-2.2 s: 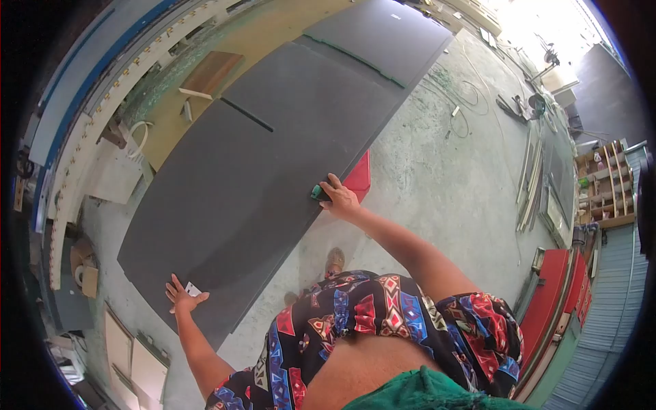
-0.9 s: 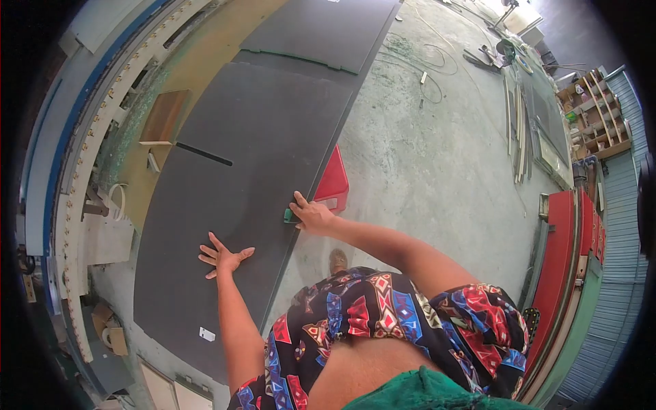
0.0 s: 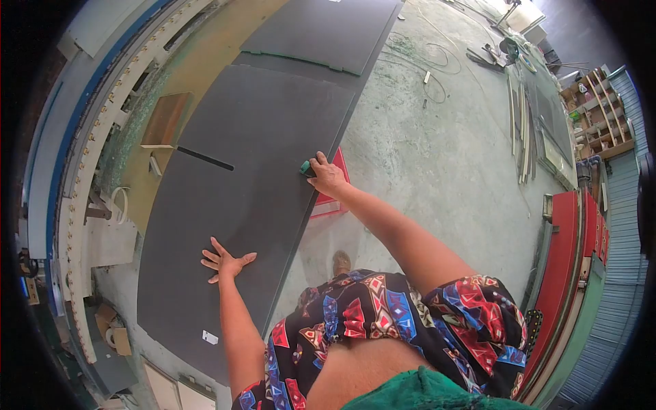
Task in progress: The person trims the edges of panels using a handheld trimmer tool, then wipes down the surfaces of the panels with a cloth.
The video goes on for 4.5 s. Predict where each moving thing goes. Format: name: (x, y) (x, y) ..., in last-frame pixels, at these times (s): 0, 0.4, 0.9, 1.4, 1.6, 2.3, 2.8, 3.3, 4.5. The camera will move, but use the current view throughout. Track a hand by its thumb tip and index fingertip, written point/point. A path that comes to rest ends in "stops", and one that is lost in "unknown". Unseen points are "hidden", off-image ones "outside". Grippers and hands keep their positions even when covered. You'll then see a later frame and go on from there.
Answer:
green and black handheld edge trimmer: (309, 169) (309, 169) (309, 170) (280, 167) (257, 167) (244, 173) (245, 179) (260, 140) (286, 105)
right hand: (311, 182)/(312, 161) (311, 182)/(312, 161) (311, 180)/(312, 160) (281, 175)/(283, 160) (259, 175)/(258, 157) (248, 180)/(244, 162) (251, 185)/(243, 168) (261, 148)/(259, 130) (286, 110)/(288, 95)

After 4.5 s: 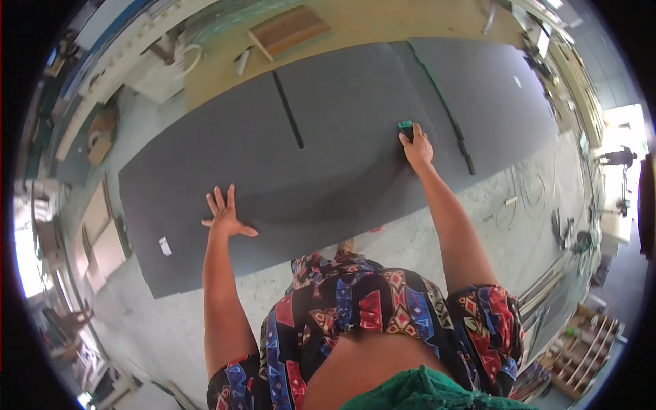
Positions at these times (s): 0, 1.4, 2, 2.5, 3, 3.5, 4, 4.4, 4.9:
green and black handheld edge trimmer: (406, 130) (439, 159) (439, 156) (439, 161) (446, 179) (447, 182) (444, 186) (416, 201) (409, 203)
right hand: (402, 135)/(415, 124) (436, 163)/(449, 155) (435, 162)/(448, 155) (437, 166)/(450, 158) (441, 183)/(455, 176) (441, 184)/(455, 180) (438, 191)/(453, 182) (413, 207)/(428, 192) (405, 210)/(419, 193)

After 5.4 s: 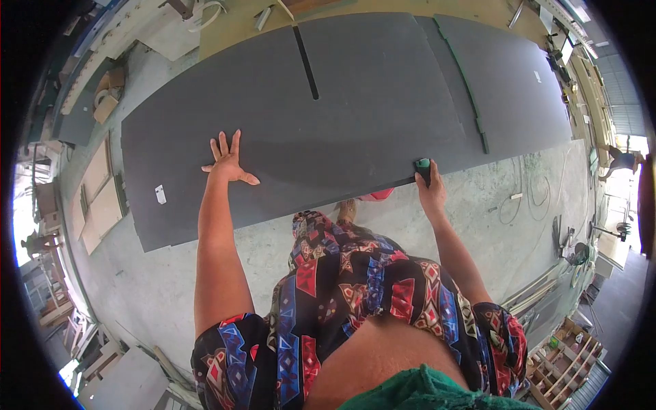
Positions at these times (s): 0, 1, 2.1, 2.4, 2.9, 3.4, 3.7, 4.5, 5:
green and black handheld edge trimmer: (422, 168) (362, 186) (353, 185) (353, 184) (336, 183) (318, 189) (319, 189) (371, 159) (400, 154)
right hand: (418, 174)/(433, 160) (362, 198)/(366, 172) (355, 195)/(357, 170) (354, 194)/(356, 170) (341, 195)/(339, 170) (326, 200)/(318, 177) (326, 199)/(319, 174) (366, 170)/(381, 144) (396, 161)/(410, 141)

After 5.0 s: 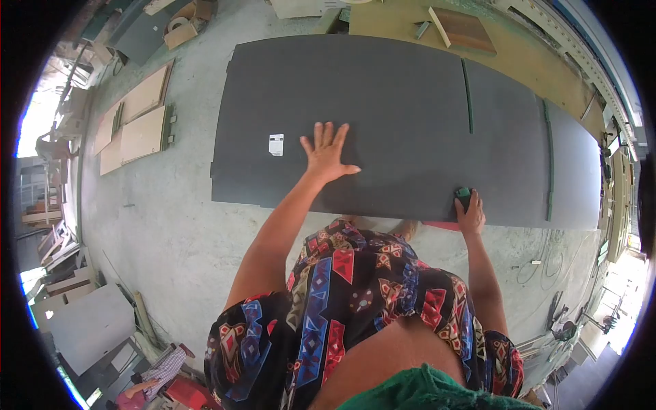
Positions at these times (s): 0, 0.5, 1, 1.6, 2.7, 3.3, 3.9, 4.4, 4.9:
green and black handheld edge trimmer: (462, 196) (466, 193) (470, 192) (452, 192) (368, 196) (351, 198) (331, 197) (299, 203) (281, 198)
left hand: (358, 172)/(348, 126) (339, 174)/(317, 125) (336, 180)/(319, 125) unknown
right hand: (457, 201)/(474, 188) (461, 196)/(478, 186) (463, 196)/(481, 186) (448, 196)/(465, 185) (368, 207)/(372, 183) (351, 211)/(352, 186) (335, 208)/(330, 184) (309, 212)/(294, 189) (291, 207)/(275, 185)

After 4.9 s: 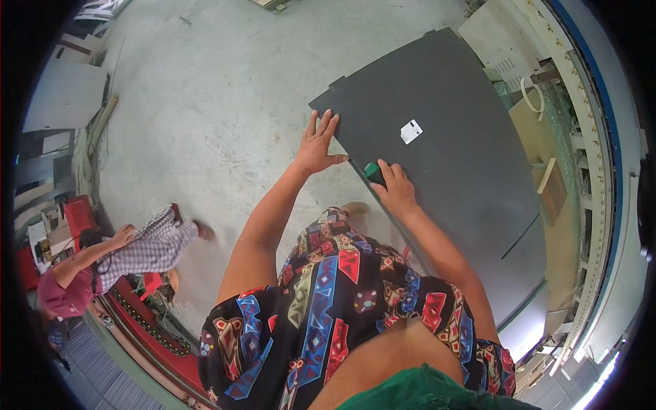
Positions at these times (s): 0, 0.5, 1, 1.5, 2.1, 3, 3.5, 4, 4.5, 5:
green and black handheld edge trimmer: (374, 173) (358, 159) (325, 115) (347, 131) (472, 249) (488, 272) (488, 276) (489, 273) (491, 275) (493, 279)
large dark gray slotted panel: (468, 207) (468, 207) (468, 207) (468, 207) (486, 199) (502, 211) (504, 218) (500, 214) (502, 218) (503, 221)
left hand: (345, 160)/(336, 116) (339, 159)/(332, 116) (354, 178)/(328, 138) (354, 171)/(323, 144) (350, 98)/(333, 95) (311, 87)/(299, 91) (329, 92)/(314, 96) (332, 99)/(303, 87) (338, 101)/(308, 88) (344, 106)/(314, 94)
right hand: (374, 186)/(381, 162) (360, 172)/(365, 149) (327, 127)/(330, 104) (345, 140)/(350, 121) (464, 249)/(476, 251) (484, 273)/(491, 278) (484, 277)/(490, 283) (485, 274)/(490, 280) (487, 276)/(492, 282) (488, 279)/(494, 285)

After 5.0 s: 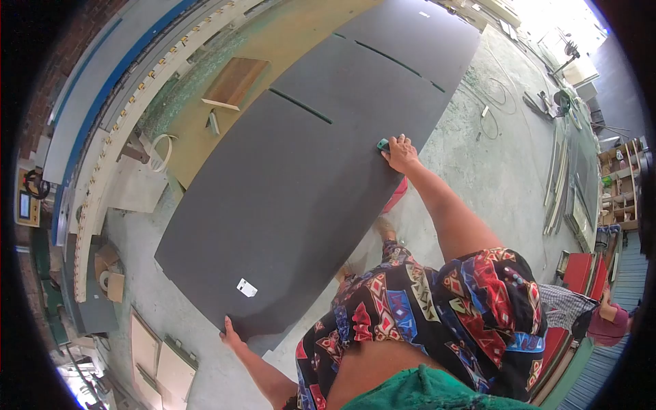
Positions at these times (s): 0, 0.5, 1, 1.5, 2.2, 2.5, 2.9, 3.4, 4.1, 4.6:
green and black handheld edge trimmer: (384, 146) (384, 143) (387, 137) (389, 135) (385, 139) (357, 157) (347, 166) (339, 172) (315, 198) (375, 131)
large dark gray slotted panel: (306, 161) (305, 158) (306, 153) (289, 181) (265, 214) (273, 204) (287, 192) (288, 174) stops
left hand: (226, 316)/(222, 330) (228, 314)/(222, 328) (229, 313)/(225, 326) (233, 312)/(227, 324) (231, 316)/(230, 321) (234, 313)/(230, 318) (237, 301)/(206, 304) (296, 247)/(252, 228) (271, 270)/(225, 254) (263, 292)/(217, 275)
right hand: (384, 153)/(393, 141) (383, 149)/(393, 138) (387, 144)/(396, 134) (387, 141)/(398, 130) (382, 147)/(393, 136) (352, 165)/(365, 152) (342, 175)/(355, 155) (340, 182)/(347, 163) (320, 211)/(319, 187) (373, 140)/(379, 126)

